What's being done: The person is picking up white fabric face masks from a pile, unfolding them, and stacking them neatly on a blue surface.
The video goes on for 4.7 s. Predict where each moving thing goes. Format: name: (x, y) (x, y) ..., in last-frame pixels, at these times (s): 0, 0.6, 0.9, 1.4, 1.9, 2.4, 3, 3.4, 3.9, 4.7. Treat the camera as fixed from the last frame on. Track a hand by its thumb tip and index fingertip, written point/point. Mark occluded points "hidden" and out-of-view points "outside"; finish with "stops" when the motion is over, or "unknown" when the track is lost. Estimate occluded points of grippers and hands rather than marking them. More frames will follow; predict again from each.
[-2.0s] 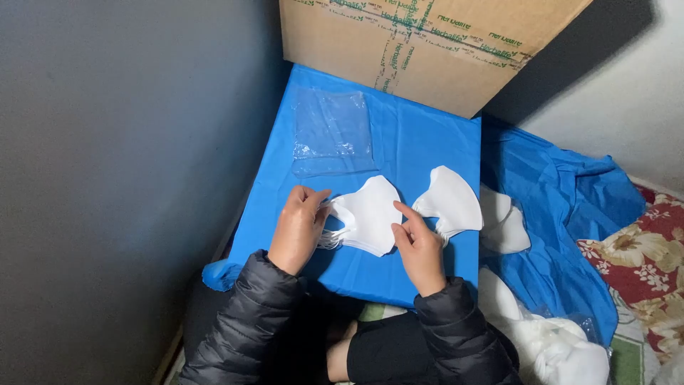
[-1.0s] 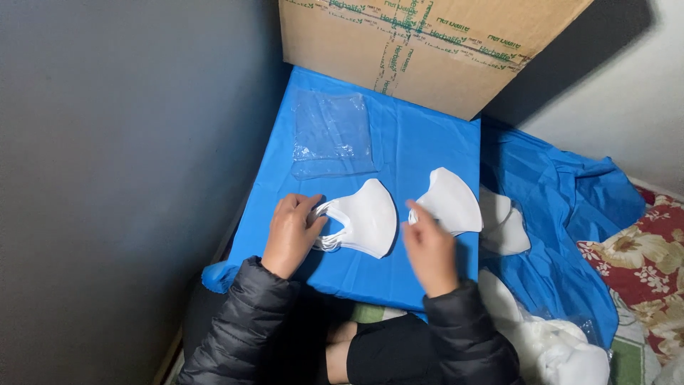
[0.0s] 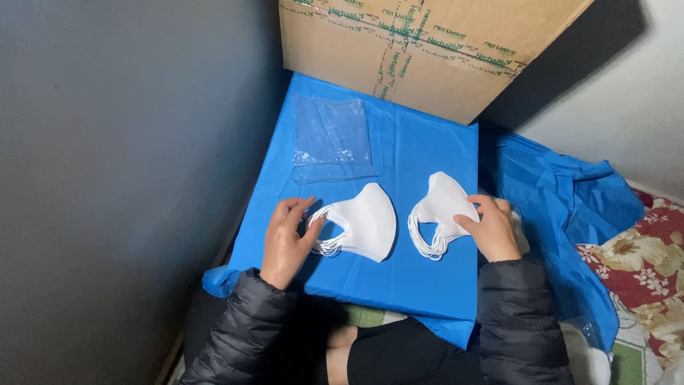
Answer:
white fabric face mask: (447, 205) (446, 206) (444, 213) (401, 232) (373, 216) (366, 219) stops
left hand: (323, 221)/(314, 202) (323, 224)/(315, 203) (329, 229)/(316, 201) (361, 242)/(370, 237) (322, 214)/(326, 197) (319, 221)/(321, 204) (320, 225)/(320, 206) (327, 221)/(318, 203) (320, 222)/(319, 205) (292, 205)/(299, 191)
right hand: (458, 217)/(472, 201) (457, 218)/(464, 220) (459, 232)/(468, 229) (423, 248)/(437, 242) (401, 231)/(396, 215) (394, 229)/(379, 220) (392, 233)/(379, 221) (456, 216)/(473, 194) (453, 217)/(477, 195) (470, 209)/(474, 197)

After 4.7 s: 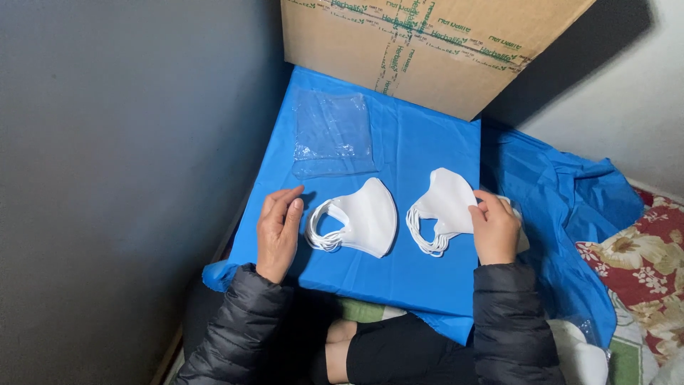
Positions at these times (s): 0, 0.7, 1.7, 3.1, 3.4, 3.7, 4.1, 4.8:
white fabric face mask: (448, 201) (446, 202) (439, 211) (366, 215) stops
left hand: (294, 200)/(302, 186) (305, 205)/(304, 191) (360, 226)/(359, 199) (314, 213)/(323, 202) (317, 218)/(323, 203) (315, 218)/(323, 203) (331, 214)/(316, 192) (326, 213)/(315, 193)
right hand: (473, 207)/(477, 194) (458, 210)/(473, 195) (461, 225)/(467, 224) (390, 225)/(382, 212) (392, 226)/(383, 209) (393, 225)/(384, 208) (453, 210)/(458, 194) (459, 215)/(477, 198)

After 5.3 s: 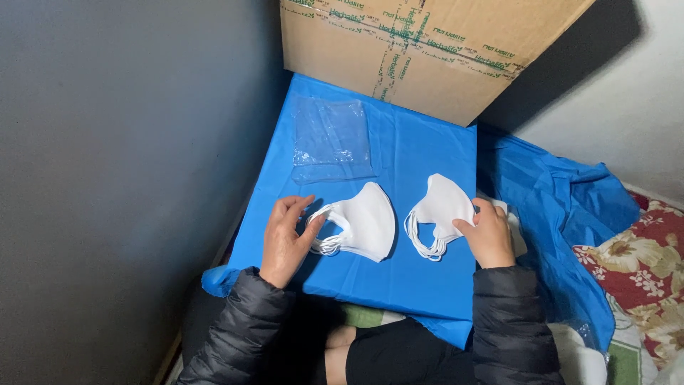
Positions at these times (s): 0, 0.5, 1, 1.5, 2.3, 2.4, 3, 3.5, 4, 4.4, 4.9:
white fabric face mask: (445, 205) (444, 206) (444, 206) (448, 207) (369, 214) stops
right hand: (456, 222)/(476, 203) (455, 220)/(475, 204) (455, 221)/(474, 198) (473, 210)/(472, 207) (396, 230)/(401, 203) (394, 231)/(396, 206) (388, 236)/(380, 218) (455, 217)/(472, 196) (456, 215)/(472, 200) (455, 216)/(470, 206) (471, 208)/(475, 206)

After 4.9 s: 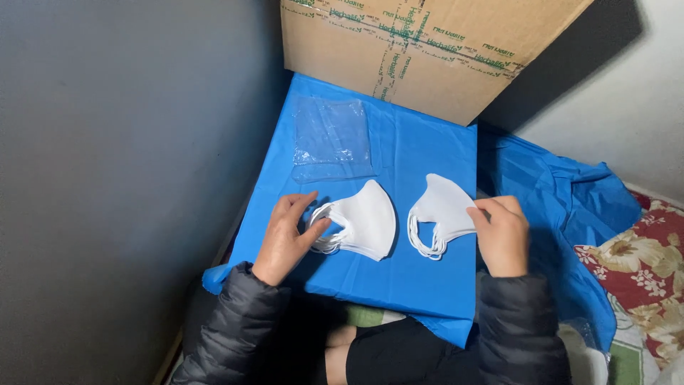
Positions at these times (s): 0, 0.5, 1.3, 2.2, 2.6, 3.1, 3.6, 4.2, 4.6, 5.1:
white fabric face mask: (445, 209) (407, 232) (372, 210) (365, 216) stops
white fabric face mask: hidden (447, 203) (447, 203) (447, 203) (447, 203) (447, 203) (446, 205) (448, 205) (440, 203) (396, 213)
left hand: (330, 226)/(318, 198) (371, 245)/(377, 216) (323, 210)/(326, 196) (318, 217)/(323, 204) (328, 216)/(313, 194) (329, 218)/(317, 198) (330, 220)/(317, 200) (332, 222)/(319, 198) (359, 225)/(352, 186) (340, 210)/(345, 199)
right hand: (471, 208)/(476, 206) (447, 233)/(442, 231) (400, 225)/(404, 198) (390, 230)/(383, 210) (453, 219)/(465, 198) (459, 220)/(480, 200) (459, 220)/(471, 205) (460, 221)/(472, 192) (459, 224)/(453, 198) (425, 228)/(418, 207)

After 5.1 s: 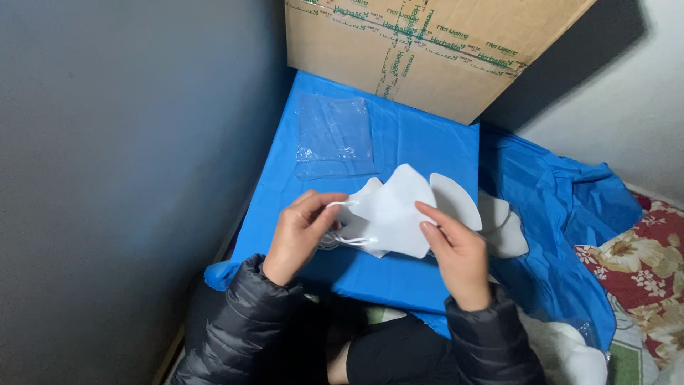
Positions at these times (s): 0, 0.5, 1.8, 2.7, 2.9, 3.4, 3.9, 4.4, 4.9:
white fabric face mask: (398, 213) (369, 212) (369, 214) (369, 214) (369, 214) (369, 214) (369, 214) (369, 214) hidden
white fabric face mask: (455, 201) (455, 201) (455, 201) (448, 203) (448, 203) (450, 202) (449, 201) (440, 202) (388, 211)
left hand: (341, 209)/(346, 198) (323, 208)/(329, 191) (332, 214)/(318, 190) (330, 217)/(320, 194) (330, 217)/(320, 194) (332, 219)/(320, 194) (331, 219)/(319, 194) (347, 220)/(342, 189) (339, 208)/(344, 190)
right hand: (426, 228)/(420, 206) (393, 219)/(386, 203) (457, 215)/(477, 193) (457, 214)/(472, 196) (457, 214)/(470, 201) (457, 216)/(481, 185) (465, 209)/(476, 197) (476, 203)/(467, 200) (418, 227)/(428, 196)

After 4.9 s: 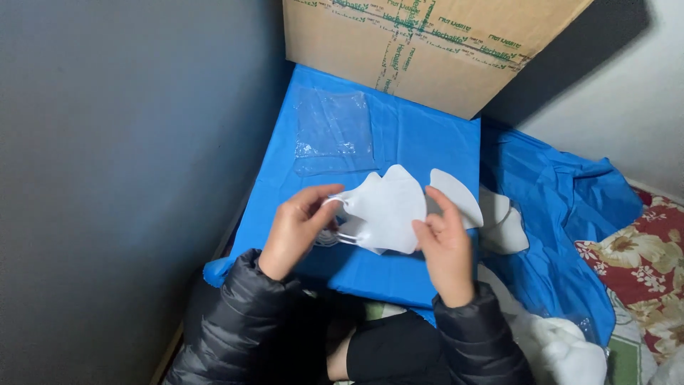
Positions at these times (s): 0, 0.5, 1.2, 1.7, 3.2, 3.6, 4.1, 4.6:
white fabric face mask: (389, 210) (370, 211) (372, 209) (372, 209) (372, 209) (372, 209) hidden hidden
white fabric face mask: (456, 196) (456, 196) (456, 196) (456, 196) (448, 201) (439, 217) (384, 204) (369, 209)
left hand: (339, 205)/(344, 188) (325, 207)/(329, 192) (328, 212)/(319, 193) (321, 211)/(311, 190) (324, 214)/(313, 190) (370, 232)/(360, 178) (330, 202)/(335, 186) (323, 212)/(323, 194)
right hand: (418, 224)/(429, 193) (396, 225)/(390, 204) (413, 219)/(410, 199) (453, 213)/(475, 186) (472, 200)/(474, 199) (476, 215)/(470, 204) (413, 215)/(417, 188) (394, 220)/(385, 204)

